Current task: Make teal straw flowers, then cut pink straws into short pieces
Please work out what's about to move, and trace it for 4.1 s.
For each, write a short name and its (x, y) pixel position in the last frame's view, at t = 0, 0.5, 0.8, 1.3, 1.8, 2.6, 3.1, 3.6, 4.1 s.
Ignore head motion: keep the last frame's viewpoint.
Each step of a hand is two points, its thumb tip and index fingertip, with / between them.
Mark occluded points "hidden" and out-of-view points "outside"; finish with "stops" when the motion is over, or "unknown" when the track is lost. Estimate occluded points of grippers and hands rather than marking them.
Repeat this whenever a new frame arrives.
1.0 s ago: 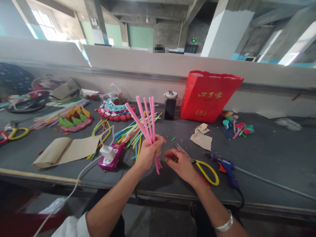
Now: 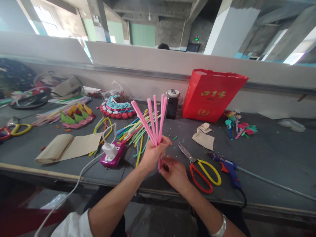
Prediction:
bunch of pink straws: (156, 136) (159, 138) (162, 139) (161, 138) (149, 133) (160, 146) (165, 137) (162, 138) (175, 139)
left hand: (170, 140)/(169, 145) (173, 140)/(172, 146) (178, 143)/(176, 149) (176, 141)/(175, 150) (159, 127)/(165, 138) (134, 119)/(145, 117) (152, 126)/(157, 124) (163, 133)/(169, 132) (175, 146)/(178, 150)
right hand: (163, 167)/(162, 170) (160, 168)/(162, 165) (161, 164)/(160, 167) (162, 164)/(158, 166) (157, 167)/(156, 176) (174, 168)/(177, 180) (173, 164)/(175, 174) (162, 163)/(163, 172) (163, 161)/(158, 162)

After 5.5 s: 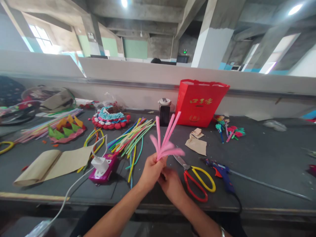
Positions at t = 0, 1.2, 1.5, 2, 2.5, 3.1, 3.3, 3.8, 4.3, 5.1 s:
bunch of pink straws: (162, 151) (137, 141) (136, 144) (134, 147) (140, 152) (141, 150) (139, 151) (141, 151) (138, 151) (145, 151)
scissors with red and yellow handles: (194, 174) (191, 174) (192, 178) (218, 158) stops
small teal straw offcut: (169, 145) (169, 145) (169, 145) (169, 145) (169, 145) (168, 182) (181, 220) hidden hidden hidden
left hand: (165, 152)/(161, 165) (145, 137)/(143, 152) (145, 142)/(141, 155) (142, 143)/(139, 157) (147, 145)/(143, 158) (147, 144)/(143, 155) (146, 145)/(142, 155) (148, 144)/(144, 155) (146, 145)/(142, 155) (151, 143)/(148, 158)
right hand: (158, 173)/(154, 175) (186, 170)/(184, 164) (196, 183)/(189, 171) (219, 160)/(218, 155) (173, 137)/(177, 128) (161, 182)/(157, 157) (171, 228)/(154, 186) (154, 142)/(153, 136) (163, 235)/(148, 204) (155, 175)/(150, 174)

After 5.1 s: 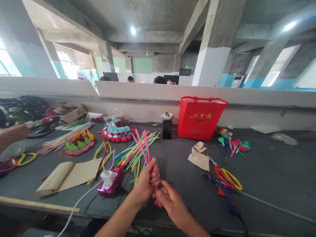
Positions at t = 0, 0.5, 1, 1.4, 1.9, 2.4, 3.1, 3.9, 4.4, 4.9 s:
bunch of pink straws: (149, 166) (159, 183) (136, 217) (151, 222) (160, 223) (167, 225) (171, 228) (171, 212) (169, 217) (166, 218)
left hand: (155, 158)/(152, 172) (146, 141)/(144, 154) (182, 214)/(190, 204) (171, 185)/(173, 197) (178, 192)/(181, 201) (180, 197)/(182, 206) (183, 200)/(183, 214) (181, 183)/(184, 201) (181, 186)/(183, 203) (181, 189)/(183, 199)
right hand: (158, 190)/(154, 189) (183, 220)/outside (189, 212)/(187, 220) (188, 179)/(184, 165) (183, 184)/(180, 170) (183, 190)/(181, 174) (184, 190)/(183, 192) (184, 181)/(182, 184) (182, 182)/(181, 187) (179, 183)/(177, 188)

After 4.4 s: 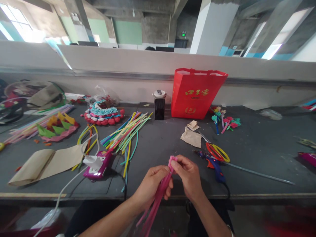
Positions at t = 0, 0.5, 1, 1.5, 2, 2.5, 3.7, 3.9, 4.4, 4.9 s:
bunch of pink straws: (158, 196) (155, 197) (161, 197) (157, 198) (153, 193) (152, 195) (150, 202) (148, 202) (146, 199) (138, 194)
left hand: (170, 167)/(172, 182) (170, 169)/(173, 177) (170, 183)/(176, 184) (171, 168)/(174, 177) (158, 157)/(161, 160) (157, 157)/(160, 160) (169, 170)/(171, 178) (170, 171)/(172, 180) (168, 164)/(166, 173) (159, 157)/(157, 163)
right hand: (172, 162)/(171, 167) (169, 163)/(167, 168) (174, 160)/(171, 164) (168, 162)/(166, 167) (162, 169)/(161, 170) (163, 170)/(163, 177) (167, 165)/(165, 164) (167, 165)/(165, 169) (180, 155)/(177, 154) (210, 146)/(212, 146)

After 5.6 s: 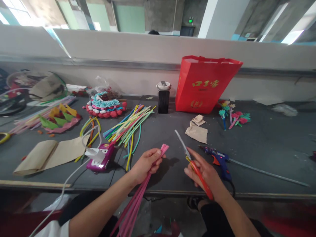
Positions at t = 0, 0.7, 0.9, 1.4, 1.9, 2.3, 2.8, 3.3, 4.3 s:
bunch of pink straws: (141, 189) (143, 192) (142, 193) (140, 191) (141, 195) (135, 196) (134, 195) (132, 203) (131, 202)
scissors with red and yellow handles: (193, 165) (189, 166) (187, 168) (189, 174) (183, 185) (180, 187) (179, 189) (179, 195) (178, 191)
left hand: (163, 151)/(164, 158) (163, 156)/(166, 164) (163, 157)/(165, 165) (158, 152)/(159, 159) (171, 162)/(169, 170) (171, 164)/(168, 175) (171, 166)/(165, 175) (172, 171)/(165, 182) (171, 169)/(165, 179)
right hand: (187, 168)/(187, 149) (186, 171)/(181, 155) (184, 172)/(179, 156) (181, 179)/(181, 166) (175, 195)/(176, 176) (169, 191)/(168, 179) (168, 181)/(166, 186) (165, 196)/(167, 195) (165, 187)/(164, 190)

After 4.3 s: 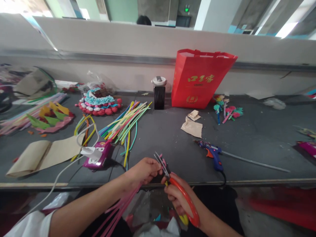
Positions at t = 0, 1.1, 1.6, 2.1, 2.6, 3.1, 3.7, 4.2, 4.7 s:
bunch of pink straws: (129, 196) (134, 229) (125, 228) (128, 215) (127, 214) (125, 206) (129, 194) (129, 201) (129, 201)
scissors with red and yellow handles: (174, 184) (182, 189) (185, 186) (179, 193) (174, 199) (175, 194) (176, 185) (176, 187) (179, 183)
left hand: (167, 164)/(162, 173) (168, 202)/(169, 213) (169, 190)/(163, 203) (166, 169)/(162, 180) (169, 173)/(163, 185) (170, 170)/(164, 181) (170, 163)/(165, 172) (170, 168)/(165, 177) (167, 163)/(162, 171)
right hand: (162, 180)/(161, 184) (167, 198)/(170, 178) (173, 191)/(174, 176) unknown

